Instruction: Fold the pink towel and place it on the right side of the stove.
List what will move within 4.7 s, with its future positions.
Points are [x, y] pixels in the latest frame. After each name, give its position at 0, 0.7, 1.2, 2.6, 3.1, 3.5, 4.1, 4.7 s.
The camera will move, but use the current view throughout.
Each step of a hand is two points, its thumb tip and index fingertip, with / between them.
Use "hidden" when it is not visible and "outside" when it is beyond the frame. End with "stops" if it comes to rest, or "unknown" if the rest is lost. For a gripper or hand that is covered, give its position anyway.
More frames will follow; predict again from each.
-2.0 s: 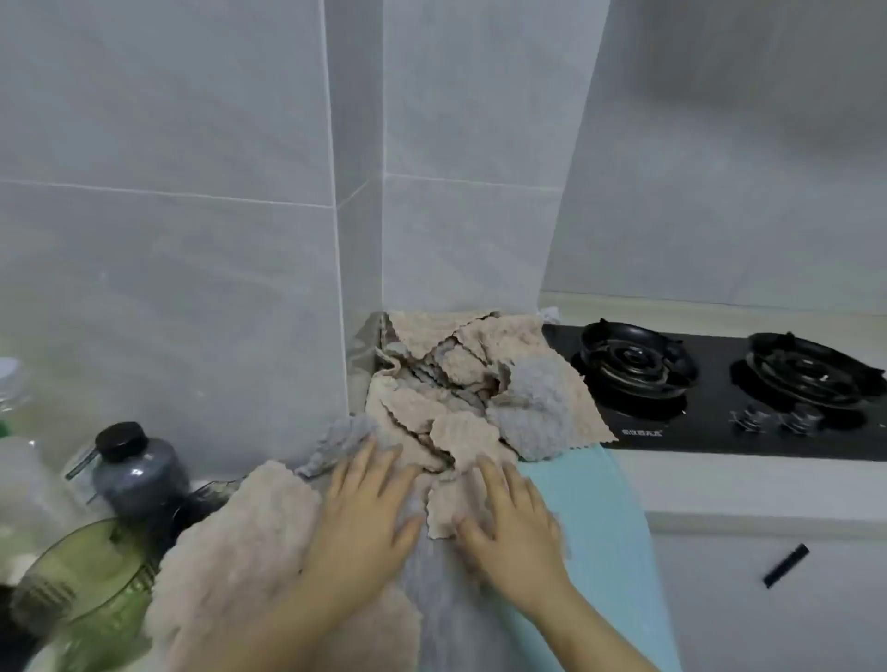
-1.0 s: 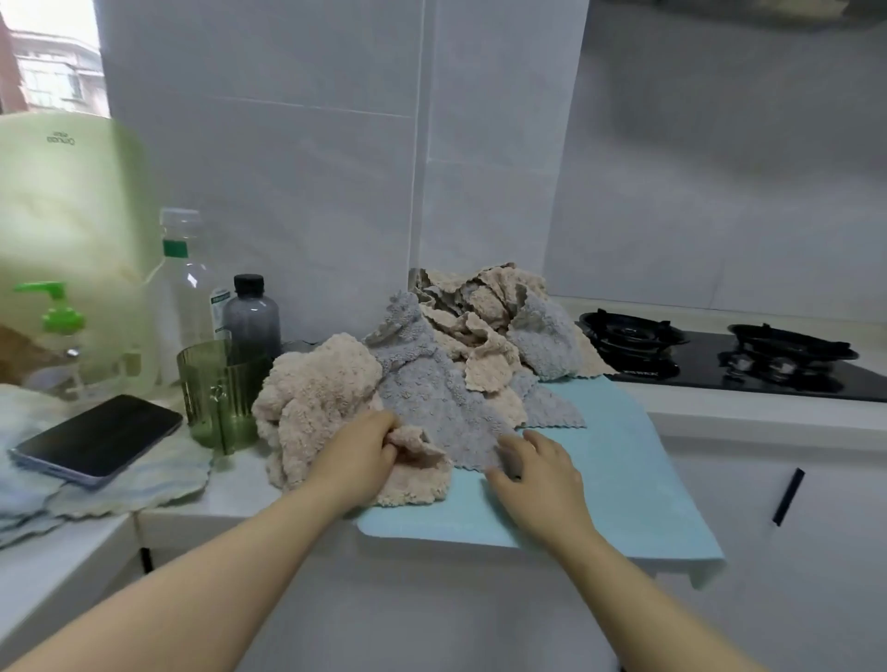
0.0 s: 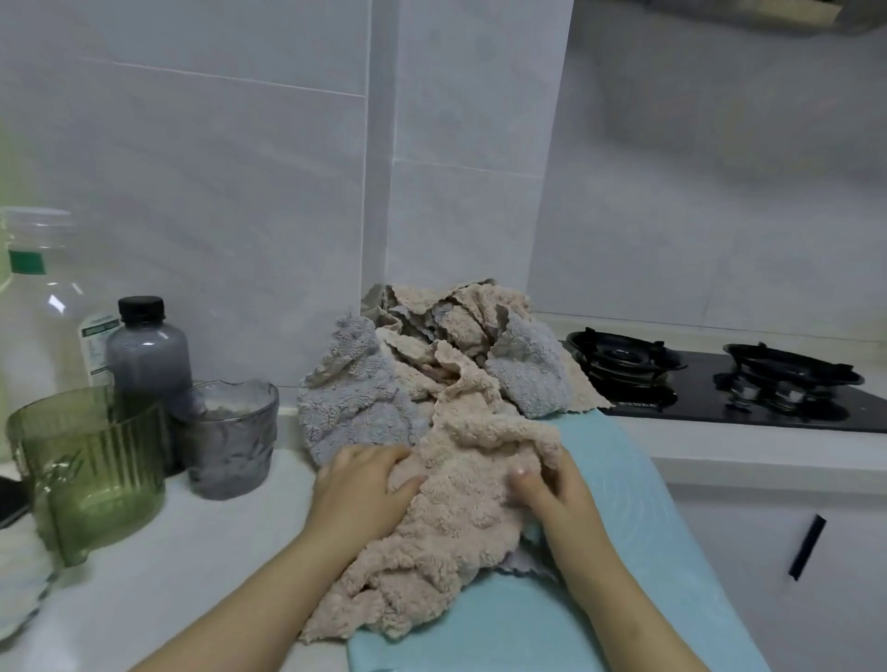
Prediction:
pink towel: [443, 513] [466, 491] [516, 505] [491, 488] [487, 491] [488, 501] [484, 495] [514, 593]
left hand: [422, 460]/[416, 430] [437, 388]/[431, 387] [454, 397]/[452, 369] [417, 367]/[431, 332] [468, 602]/[442, 569] [436, 593]/[446, 575] [391, 571]/[431, 505] [343, 527]/[358, 525]
right hand: [502, 472]/[501, 448] [554, 449]/[542, 422] [600, 438]/[602, 438] [570, 394]/[578, 374] [542, 539]/[556, 549] [523, 661]/[517, 550] [630, 577]/[601, 539] [673, 551]/[665, 555]

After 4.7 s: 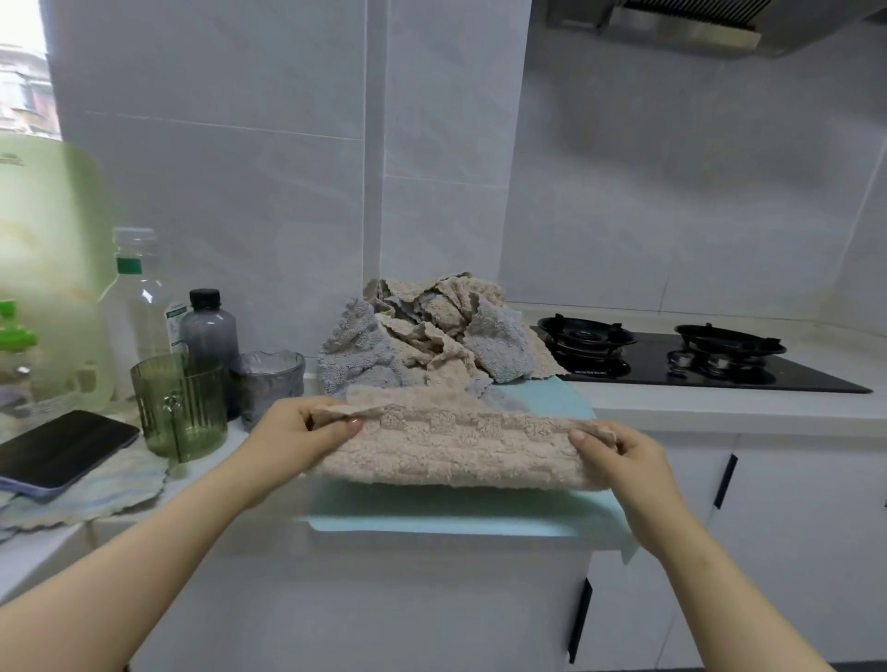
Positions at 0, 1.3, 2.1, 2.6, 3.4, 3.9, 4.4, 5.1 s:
pink towel: [460, 443] [441, 471] [443, 434] [445, 443] [412, 432] [380, 431] [381, 435] [434, 363]
left hand: [360, 426]/[369, 423] [371, 414]/[365, 415] [366, 382]/[360, 381] [460, 444]/[449, 393] [372, 380]/[354, 358] [356, 411]/[350, 383] [348, 433]/[340, 403] [410, 355]/[418, 374]
right hand: [569, 437]/[564, 440] [522, 436]/[517, 433] [524, 381]/[525, 389] [523, 429]/[543, 405] [476, 376]/[489, 373] [407, 376]/[397, 381] [399, 419]/[410, 420] [458, 341]/[432, 352]

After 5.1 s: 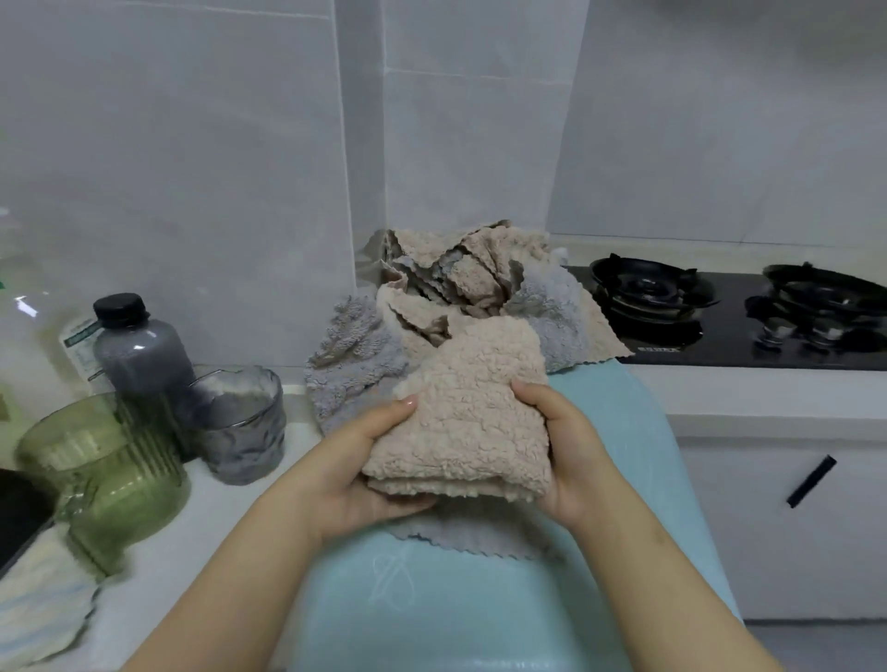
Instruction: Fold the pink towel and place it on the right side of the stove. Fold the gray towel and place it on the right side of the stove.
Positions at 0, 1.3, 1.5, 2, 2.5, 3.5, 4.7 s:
pink towel: [464, 413] outside outside outside outside outside outside
left hand: [428, 409]/[439, 415] outside outside outside outside outside outside
right hand: [501, 388]/[460, 389] outside outside outside outside outside outside

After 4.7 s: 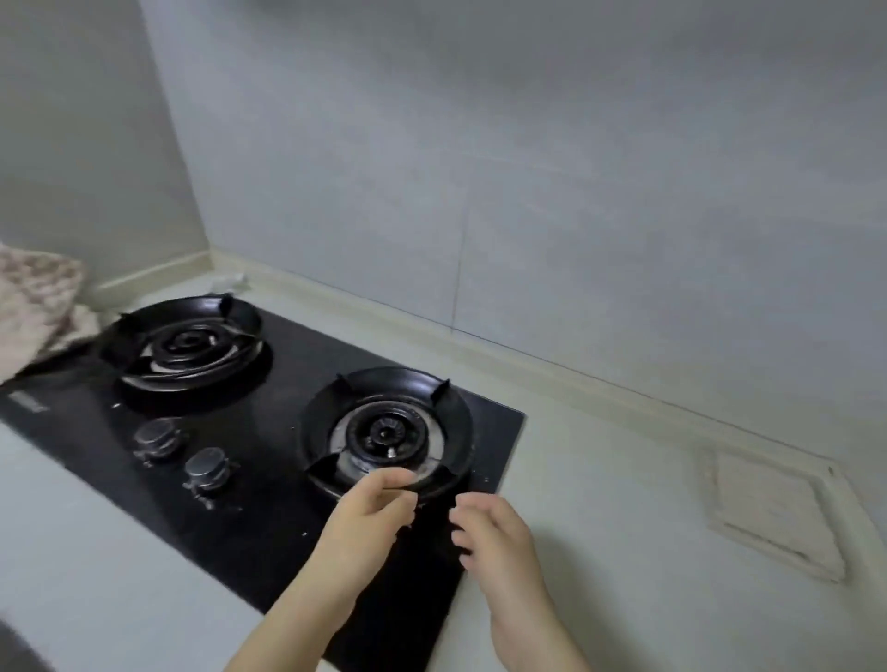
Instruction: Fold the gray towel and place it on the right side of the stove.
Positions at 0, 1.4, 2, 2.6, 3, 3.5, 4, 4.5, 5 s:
left hand: [414, 498]/[424, 479] outside outside outside outside outside outside outside outside
right hand: [453, 511]/[448, 503] outside outside outside outside outside outside outside outside

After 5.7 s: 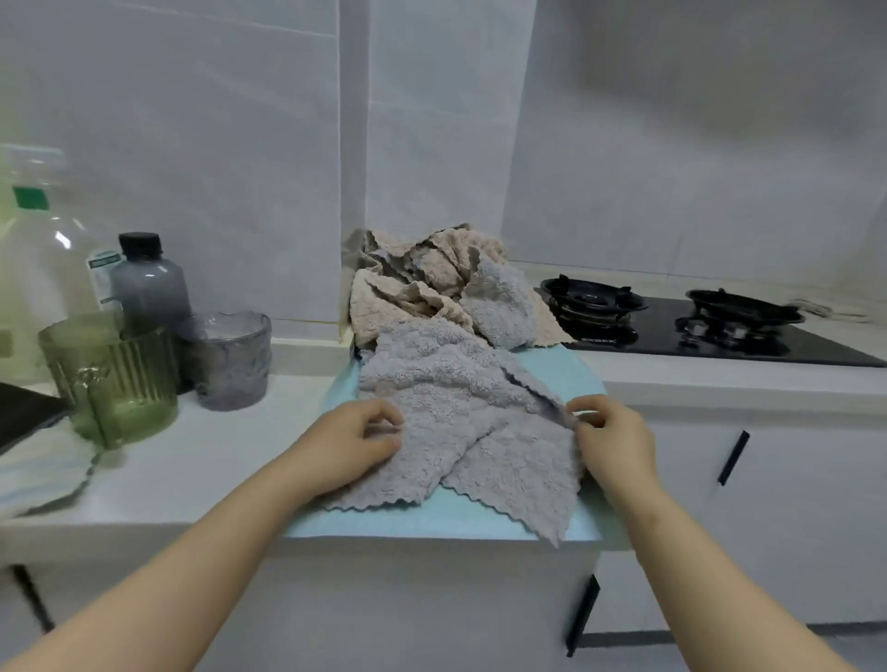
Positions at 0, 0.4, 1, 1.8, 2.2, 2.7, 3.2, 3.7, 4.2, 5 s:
gray towel: [455, 423] [457, 421] [462, 422] [480, 468] [470, 457] [467, 445] [456, 428] [457, 430] [459, 415] [453, 416]
left hand: [401, 432]/[408, 419] [419, 493]/[424, 463] [388, 492]/[404, 482] [409, 430]/[409, 426] [391, 413]/[395, 413] [369, 379]/[377, 362] [370, 381]/[369, 381] [390, 390]/[382, 385] [373, 348]/[370, 346] [377, 399]/[385, 378]
right hand: [584, 421]/[563, 405] [505, 485]/[504, 470] [537, 483]/[522, 482] [551, 443]/[547, 460] [484, 493]/[530, 494] [570, 467]/[600, 459] [540, 401]/[556, 410] [542, 402]/[546, 404] [550, 375]/[554, 373] [532, 401]/[536, 368]

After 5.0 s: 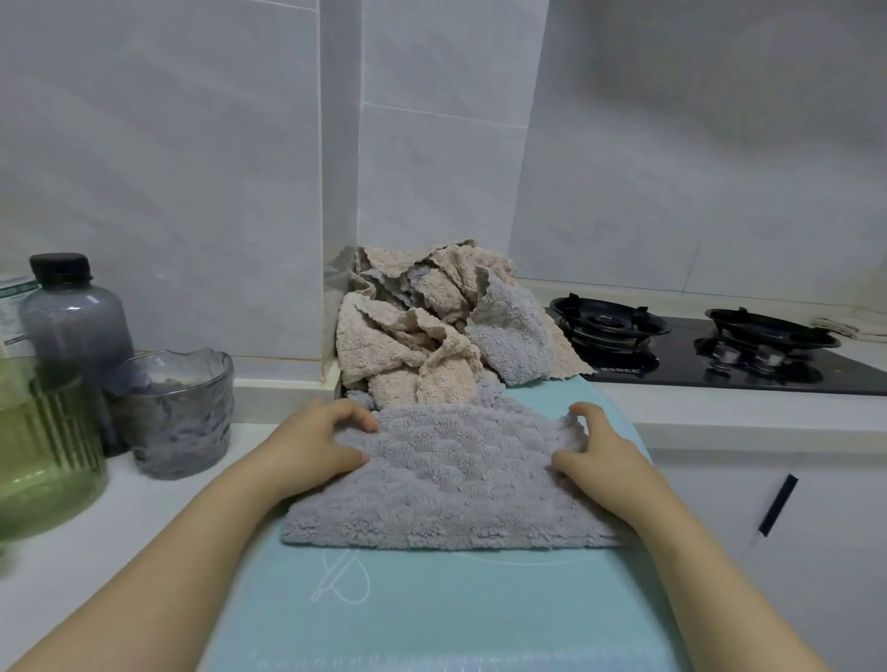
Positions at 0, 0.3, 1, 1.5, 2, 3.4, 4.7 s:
gray towel: [460, 478] [474, 476] [404, 458] [373, 480] [386, 475] [416, 471] outside
left hand: [366, 455]/[377, 430] [452, 486]/[470, 435] [325, 391]/[330, 383] [347, 451]/[348, 440] [371, 469]/[391, 437] [373, 462]/[349, 451] outside
right hand: [557, 458]/[560, 414] [567, 458]/[565, 399] [422, 375]/[444, 311] [394, 432]/[387, 411] [385, 471]/[402, 420] [423, 470]/[422, 458] outside

